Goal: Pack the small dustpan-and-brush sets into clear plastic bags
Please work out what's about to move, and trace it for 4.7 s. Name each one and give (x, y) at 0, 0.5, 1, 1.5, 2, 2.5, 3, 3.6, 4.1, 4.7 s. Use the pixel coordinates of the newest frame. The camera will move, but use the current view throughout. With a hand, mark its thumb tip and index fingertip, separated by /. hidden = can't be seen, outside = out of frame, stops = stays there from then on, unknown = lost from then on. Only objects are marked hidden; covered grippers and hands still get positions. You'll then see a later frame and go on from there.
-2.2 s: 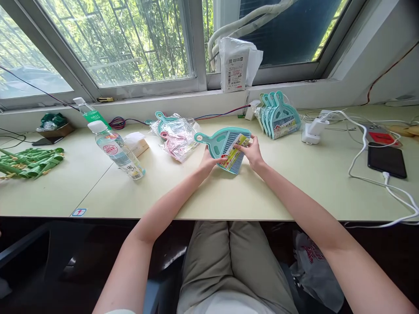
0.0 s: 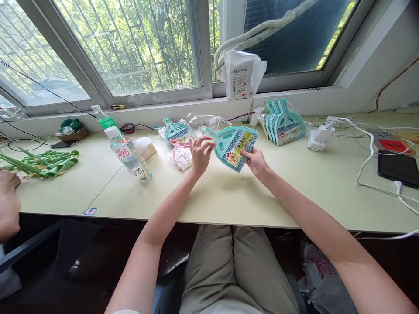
teal dustpan-and-brush set: (234, 146) (231, 152) (232, 148) (233, 142) (237, 141) (245, 136) (247, 128) (236, 139) (235, 135) (225, 142)
colorful paper label: (241, 149) (235, 154) (236, 151) (240, 147) (245, 147) (263, 143) (260, 136) (239, 142) (236, 137) (227, 144)
clear plastic bag: (204, 126) (204, 140) (209, 130) (228, 125) (234, 132) (246, 127) (249, 120) (238, 136) (236, 132) (226, 141)
left hand: (214, 145)/(218, 147) (217, 148)/(219, 150) (220, 146)/(218, 131) (209, 139)/(189, 134) (222, 142)/(229, 142) (222, 144)/(227, 141) (250, 151)/(250, 148) (232, 150)/(221, 145) (227, 145)/(217, 140) (219, 149)/(220, 143)
right hand: (238, 150)/(240, 147) (233, 153)/(235, 151) (235, 151)/(236, 148) (239, 149)/(241, 147) (242, 149)/(244, 147) (258, 140)/(256, 139) (259, 135)/(256, 132) (240, 144)/(242, 146) (238, 154)/(233, 159) (237, 156)/(233, 152)

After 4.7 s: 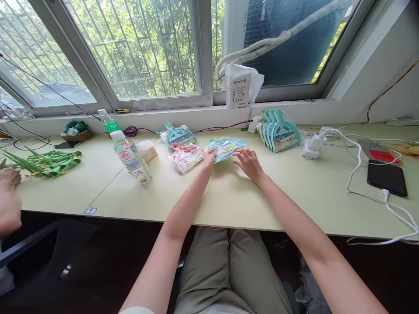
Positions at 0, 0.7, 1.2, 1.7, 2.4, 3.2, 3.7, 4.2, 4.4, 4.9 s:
teal dustpan-and-brush set: (225, 148) (236, 157) (245, 153) (237, 153) (234, 153) (237, 154) (225, 135) (190, 146) (191, 148) (197, 137)
colorful paper label: (226, 150) (235, 157) (237, 156) (238, 155) (241, 154) (237, 155) (227, 138) (192, 149) (192, 150) (199, 140)
clear plastic bag: (225, 147) (236, 155) (244, 151) (237, 153) (236, 153) (237, 154) (225, 135) (192, 147) (193, 149) (199, 138)
colorful paper label: (286, 141) (286, 141) (286, 141) (286, 141) (286, 141) (286, 141) (286, 141) (286, 141) (286, 141) (271, 144)
left hand: (219, 154)/(220, 149) (221, 157)/(221, 148) (236, 164)/(233, 165) (231, 155)/(229, 156) (237, 161)/(228, 164) (228, 159)/(219, 153) (213, 151)/(202, 134) (192, 158)/(197, 154) (198, 166)/(199, 156) (197, 150)/(203, 141)
right hand: (236, 161)/(232, 157) (228, 166)/(225, 169) (231, 163)/(239, 165) (240, 159)/(255, 162) (249, 153)/(250, 152) (247, 159)/(254, 152) (236, 144)/(234, 135) (253, 145)/(257, 134) (272, 149)/(282, 142) (268, 150)/(268, 150)

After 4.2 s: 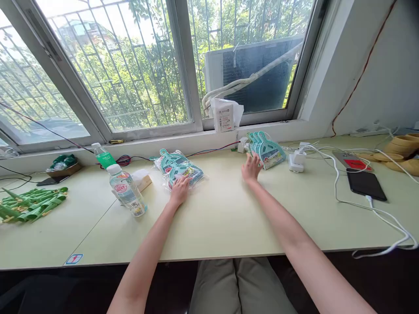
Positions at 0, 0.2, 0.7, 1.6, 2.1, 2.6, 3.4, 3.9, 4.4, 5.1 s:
teal dustpan-and-brush set: (186, 172) (187, 173) (193, 162) (201, 171) stops
colorful paper label: (189, 174) (188, 176) (194, 164) (197, 167) stops
clear plastic bag: (188, 173) (189, 174) (195, 163) (202, 172) stops
teal dustpan: (270, 152) (270, 152) (271, 155) (224, 169) (227, 171) (237, 173) (226, 186) (234, 193) (221, 189) (230, 191)
small teal brush: (269, 153) (269, 153) (270, 155) (223, 170) (227, 172) (237, 174) (225, 187) (232, 194) (253, 180) (269, 188)
colorful paper label: (273, 160) (273, 160) (260, 164) (229, 175) (232, 176) (243, 176) (282, 181) (316, 185) stops
clear plastic bag: (271, 154) (271, 154) (272, 155) (226, 171) (224, 171) (175, 169) (175, 180) stops
left hand: (189, 183)/(194, 178) (196, 190)/(196, 181) (193, 174)/(198, 165) (213, 170)/(208, 164) (213, 172)/(216, 173) (171, 175)/(167, 168) (212, 175)/(218, 180) (222, 178)/(226, 182) (207, 177)/(210, 181) (218, 185)/(209, 193)
right hand: (245, 165)/(247, 155) (263, 167)/(270, 160) (259, 169)/(260, 168) (218, 193)/(219, 191) (232, 174)/(237, 173) (245, 174)/(249, 170) (285, 165)/(292, 160) (229, 179)/(231, 180) (249, 165)/(249, 172) (260, 180)/(262, 178)

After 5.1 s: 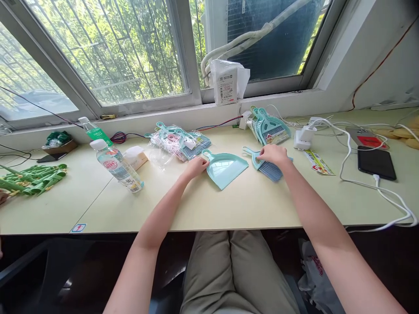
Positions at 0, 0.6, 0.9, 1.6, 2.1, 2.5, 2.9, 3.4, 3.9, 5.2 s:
teal dustpan: (225, 168) (245, 176) (246, 178) (242, 174) (228, 162) (218, 158) (219, 158) (219, 158) (220, 150) (224, 156)
small teal brush: (266, 166) (244, 177) (246, 179) (243, 176) (228, 164) (218, 159) (219, 159) (219, 159) (219, 150) (223, 156)
colorful paper label: (318, 162) (318, 162) (318, 162) (318, 162) (318, 162) (281, 161) (260, 161) (225, 165) (225, 156) (231, 159)
clear plastic bag: (163, 156) (163, 156) (163, 156) (163, 156) (163, 156) (163, 156) (163, 156) (163, 156) (163, 156) (181, 149)
left hand: (213, 162)/(203, 171) (221, 172)/(228, 165) (222, 171)/(228, 172) (218, 170)/(223, 172) (222, 164)/(223, 157) (212, 160)/(211, 154) (213, 160)/(213, 152) (221, 161)/(219, 153) (219, 163)/(212, 147) (192, 156)/(194, 158)
right hand: (259, 158)/(261, 155) (230, 169)/(231, 168) (231, 171)/(233, 171) (229, 170)/(230, 170) (249, 143)/(247, 142) unknown

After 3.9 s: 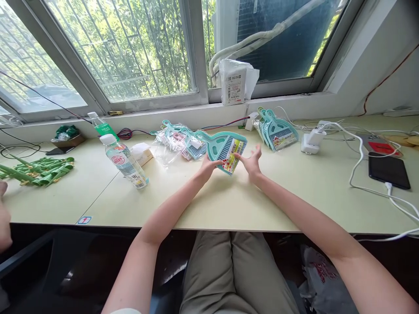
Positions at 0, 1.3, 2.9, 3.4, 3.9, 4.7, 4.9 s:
teal dustpan: (227, 149) (230, 156) (239, 138) (239, 138) (238, 134) (236, 130) (206, 131)
small teal brush: (226, 150) (229, 156) (238, 139) (238, 139) (237, 135) (236, 131) (206, 132)
colorful paper label: (233, 155) (239, 159) (243, 149) (242, 148) (240, 143) (237, 137) (208, 136)
clear plastic bag: (167, 154) (189, 146) (239, 140) (240, 140) (238, 137) (235, 132) (205, 132)
left hand: (225, 163)/(219, 146) (198, 155)/(200, 157) (239, 160)/(239, 153) (239, 159)/(230, 149) unknown
right hand: (233, 152)/(243, 146) (237, 158)/(237, 156) (243, 149)/(245, 148) (239, 147)/(240, 147) (243, 156)/(238, 148) (248, 135)/(248, 132) (219, 133)/(220, 133)

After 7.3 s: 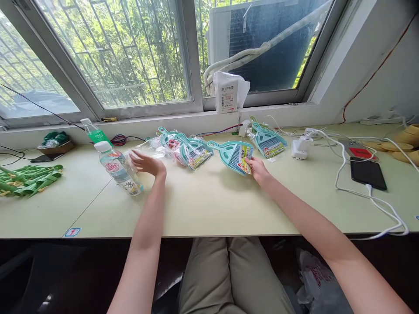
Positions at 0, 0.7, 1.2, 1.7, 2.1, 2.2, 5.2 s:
teal dustpan: (236, 156) (222, 166) (228, 174) (221, 170) (220, 173) (220, 173) (229, 180)
small teal brush: (236, 156) (221, 167) (225, 176) (261, 164) (253, 169) (253, 170) (224, 180)
colorful paper label: (245, 159) (288, 163) (322, 167) (322, 167) (322, 167) (322, 167) hidden
left hand: (152, 154)/(141, 144) (208, 154)/(210, 153) (218, 159)/(222, 159) (209, 159)/(212, 161) (203, 157)/(202, 164) (205, 160)/(202, 167) (220, 172)/(216, 171)
right hand: (244, 159)/(245, 156) (280, 148)/(284, 147) (224, 164)/(225, 159) (246, 149)/(244, 158) (253, 156)/(256, 160) (250, 159)/(256, 162) unknown

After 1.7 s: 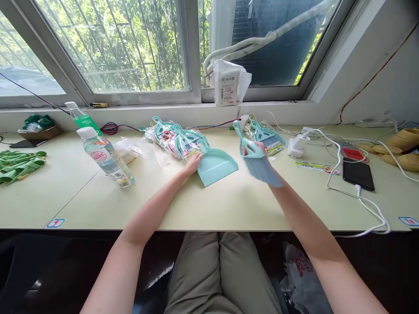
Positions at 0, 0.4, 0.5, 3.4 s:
teal dustpan: (216, 166) (215, 168) (215, 169) (224, 176)
small teal brush: (257, 161) (249, 166) (248, 166) (220, 176)
left hand: (205, 154)/(208, 156) (199, 152)/(197, 159) (201, 154)/(197, 162) (215, 167)/(211, 167)
right hand: (243, 145)/(240, 154) (249, 152)/(252, 157) (246, 156)/(252, 159) unknown

